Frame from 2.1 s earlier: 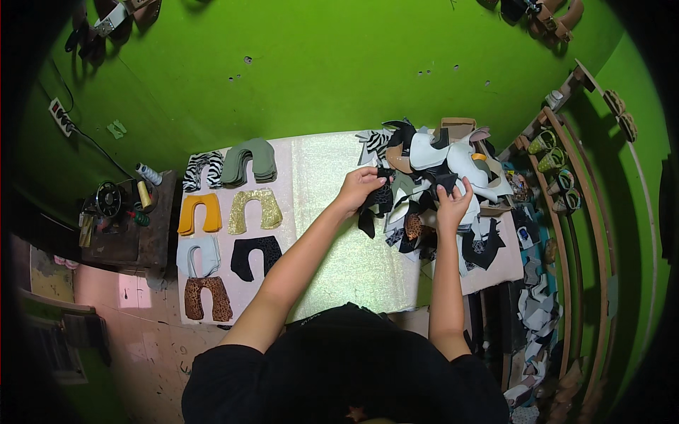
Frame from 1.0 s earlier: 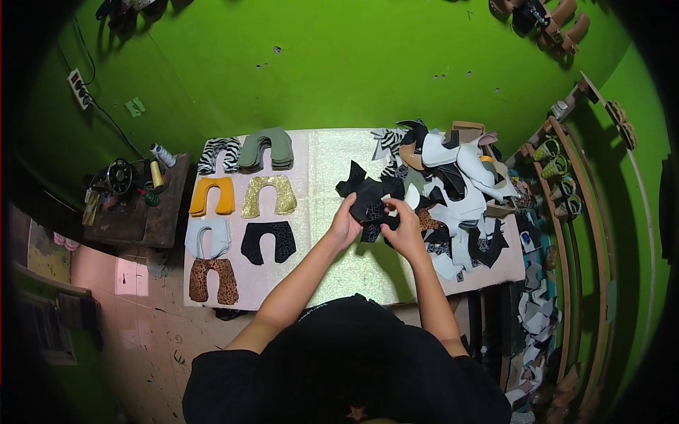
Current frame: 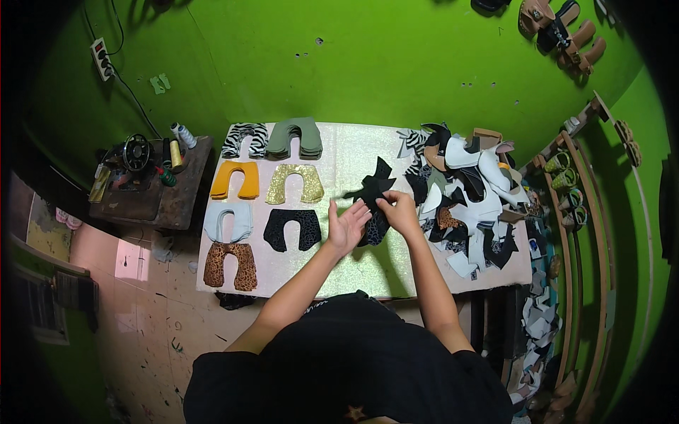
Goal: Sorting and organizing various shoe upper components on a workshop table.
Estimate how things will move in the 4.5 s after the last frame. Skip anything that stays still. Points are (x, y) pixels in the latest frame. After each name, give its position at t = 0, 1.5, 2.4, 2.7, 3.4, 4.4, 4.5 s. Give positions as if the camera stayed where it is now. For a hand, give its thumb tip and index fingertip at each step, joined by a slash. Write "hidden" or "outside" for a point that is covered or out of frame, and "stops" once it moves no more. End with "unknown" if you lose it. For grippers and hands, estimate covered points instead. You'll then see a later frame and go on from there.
black patterned shoe upper: (370, 210) (368, 204) (341, 214) (341, 215) (337, 215) (309, 228) (306, 224)
left hand: (330, 198)/(363, 202) (347, 214)/(339, 205) (347, 220)/(350, 220) (343, 213)/(346, 217) (340, 212)/(337, 218) (298, 236)/(308, 234) (293, 233)/(302, 233)
right hand: (379, 199)/(382, 198) (371, 199)/(378, 194) (352, 219)/(360, 195) (354, 229)/(361, 208) (360, 227)/(365, 208) (331, 219)/(330, 219) (328, 216)/(327, 216)

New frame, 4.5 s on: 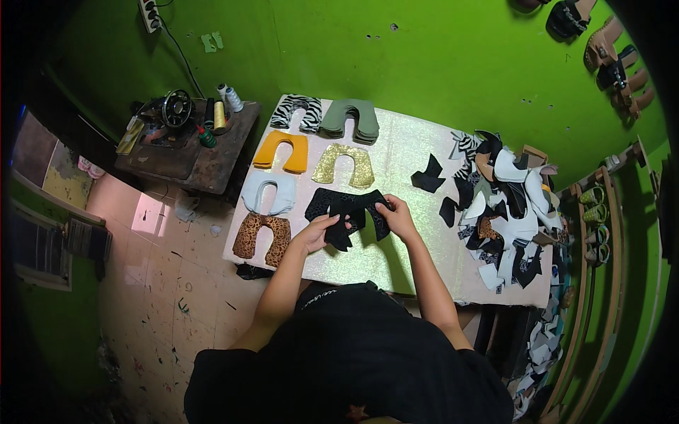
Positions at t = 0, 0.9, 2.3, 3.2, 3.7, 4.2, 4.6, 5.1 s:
black patterned shoe upper: (359, 210) (336, 203) stops
black shoe upper: (429, 177) (429, 177) (429, 177) (403, 197) (411, 213) (406, 205) (428, 208) (433, 207)
black shoe upper: (457, 199) (457, 199) (457, 199) (457, 210) (466, 210) (471, 206) (471, 207) (470, 179)
left hand: (338, 215)/(346, 217) (318, 211)/(316, 198) (405, 192)/(404, 184) (399, 187)/(406, 184) (411, 194)/(423, 193) (416, 194)/(423, 195) (420, 195)/(432, 193) (415, 192)/(438, 196)
right hand: (377, 204)/(375, 205) (357, 212)/(367, 210) (455, 213)/(454, 219) (471, 203)/(468, 205) (475, 203)/(477, 206) (477, 201)/(482, 202) (479, 185)/(480, 184) (476, 168)/(478, 162)

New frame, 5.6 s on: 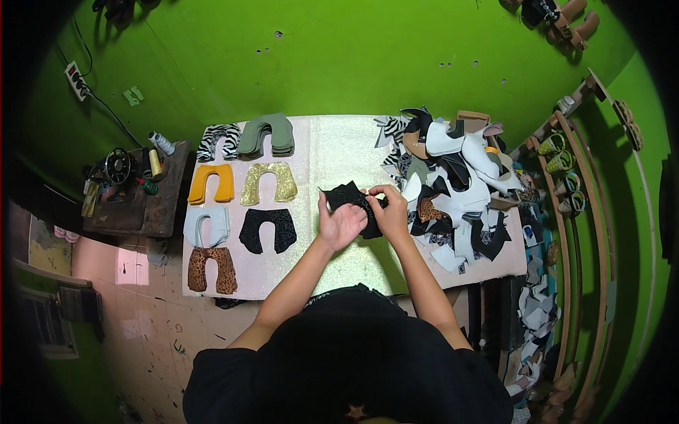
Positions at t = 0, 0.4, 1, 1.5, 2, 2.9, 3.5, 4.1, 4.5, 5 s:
black shoe upper: (348, 201) (354, 201) (360, 205) (328, 224) (283, 231) (274, 220) (268, 220) stops
black shoe upper: (361, 204) (358, 201) (362, 202) (330, 220) (286, 228) (274, 220) (267, 219) stops
left hand: (315, 192)/(360, 199) (348, 208)/(359, 187) (321, 207)/(333, 228) (323, 237)/(319, 232) (262, 231)/(270, 227) (256, 226)/(249, 212) (274, 238)/(271, 218) (267, 244)/(267, 220) (284, 237)/(278, 214) (357, 229)/(357, 211)
right hand: (371, 197)/(375, 193) (369, 201)/(379, 190) (367, 198)/(372, 194) (331, 209)/(337, 207) (302, 218)/(303, 218) (294, 222)/(304, 222) (280, 235)/(290, 211) (283, 251)/(284, 219) (306, 249)/(314, 219) (411, 212)/(428, 197)

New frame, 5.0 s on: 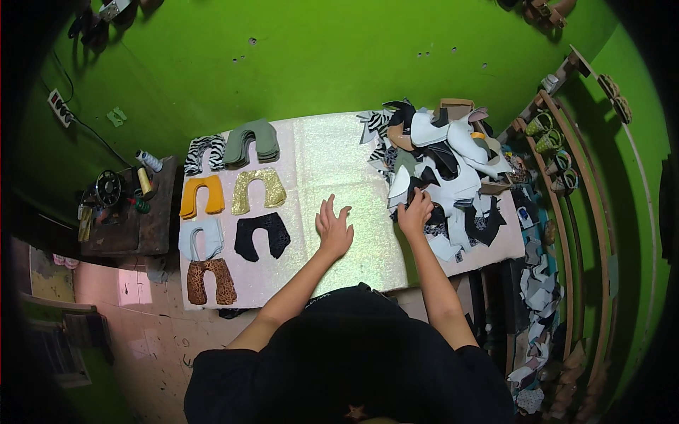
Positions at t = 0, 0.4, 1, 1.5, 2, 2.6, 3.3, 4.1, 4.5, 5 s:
leopard-print shoe upper: (422, 204) (424, 205) (355, 186) (342, 213) (329, 220) (252, 244) (215, 273) stops
left hand: (350, 227)/(348, 209) (361, 225)/(360, 209) (345, 207)/(335, 189) (337, 213)/(330, 194) (313, 218)/(318, 215) (244, 263)/(248, 256) (198, 284)/(196, 278) (222, 281)/(209, 266) (217, 274)/(207, 263) (290, 240)/(292, 234)
right hand: (402, 205)/(418, 188) (401, 189)/(415, 175) (356, 195)/(354, 178) (355, 206)/(342, 199) (343, 208)/(340, 209) (272, 237)/(271, 240) (232, 271)/(238, 259) (232, 289)/(220, 264) (234, 283)/(223, 258) (336, 237)/(335, 228)

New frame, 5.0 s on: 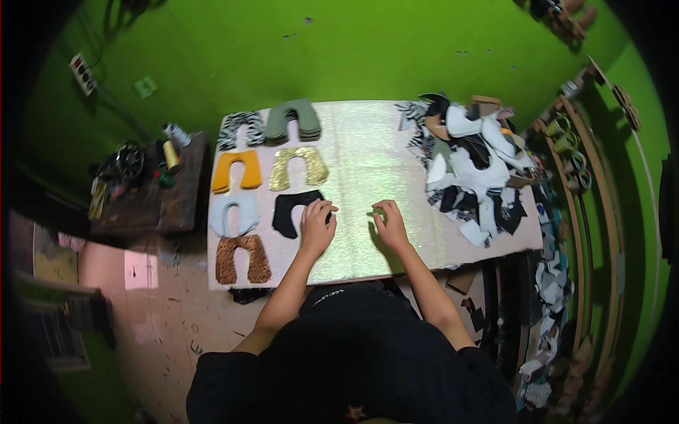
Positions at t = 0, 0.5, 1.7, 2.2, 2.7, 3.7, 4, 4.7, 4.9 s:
black shoe upper: (456, 198) (456, 198) (460, 203) (418, 173) (409, 160) (419, 179) (407, 179) (394, 155) (395, 157)
grey shoe upper: hidden hidden (452, 229) (451, 226) (440, 223) (442, 228) stops
bunch of black shoe uppers: hidden (437, 107) (437, 107) (437, 107) (437, 107) (437, 107) (432, 111) (435, 136) (442, 145)
left hand: (333, 217)/(335, 211) (403, 214)/(405, 211) (442, 211)/(443, 200) (414, 171)/(408, 166) (407, 167)/(402, 161) (411, 177)/(414, 180) (401, 177)/(407, 185) (403, 161)/(400, 150) (412, 173)/(406, 152)
right hand: (377, 217)/(376, 208) (460, 202)/(474, 191) (459, 228)/(475, 223) (464, 228)/(471, 221) (457, 221)/(459, 213) (451, 144)/(452, 137) (439, 116)/(446, 110) (447, 140)/(446, 132) (455, 150)/(452, 145)

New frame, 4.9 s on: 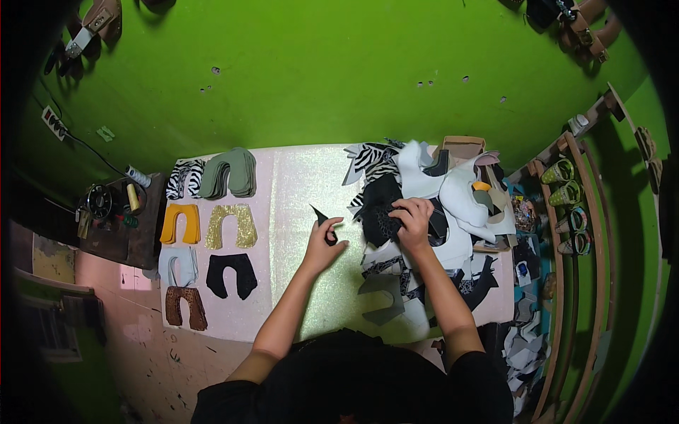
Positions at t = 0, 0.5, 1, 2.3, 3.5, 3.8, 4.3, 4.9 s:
black shoe upper: (324, 225) (318, 222) (334, 237) stops
grey shoe upper: (385, 295) (385, 295) (385, 295) (385, 295) (385, 295) (385, 295) (383, 292) (313, 280)
bunch of black shoe uppers: (382, 212) (366, 232) (363, 221) (361, 227) stops
light grey shoe upper: hidden hidden (423, 150) (435, 126) (422, 207) (393, 264) (380, 280) (381, 285)
left hand: (344, 242)/(339, 217) (331, 227)/(333, 230) (386, 249)/(372, 224) (339, 233)/(341, 218) (369, 269)/(368, 242) (390, 294)/(387, 261) (357, 278)/(361, 269) (305, 277)/(313, 265)
right hand: (400, 218)/(395, 213) (382, 212)/(397, 193) (420, 148)/(426, 142) (430, 112)/(438, 109) (434, 205)/(435, 205) (396, 260)/(402, 253) (399, 289)/(402, 283) (378, 293)/(393, 277)

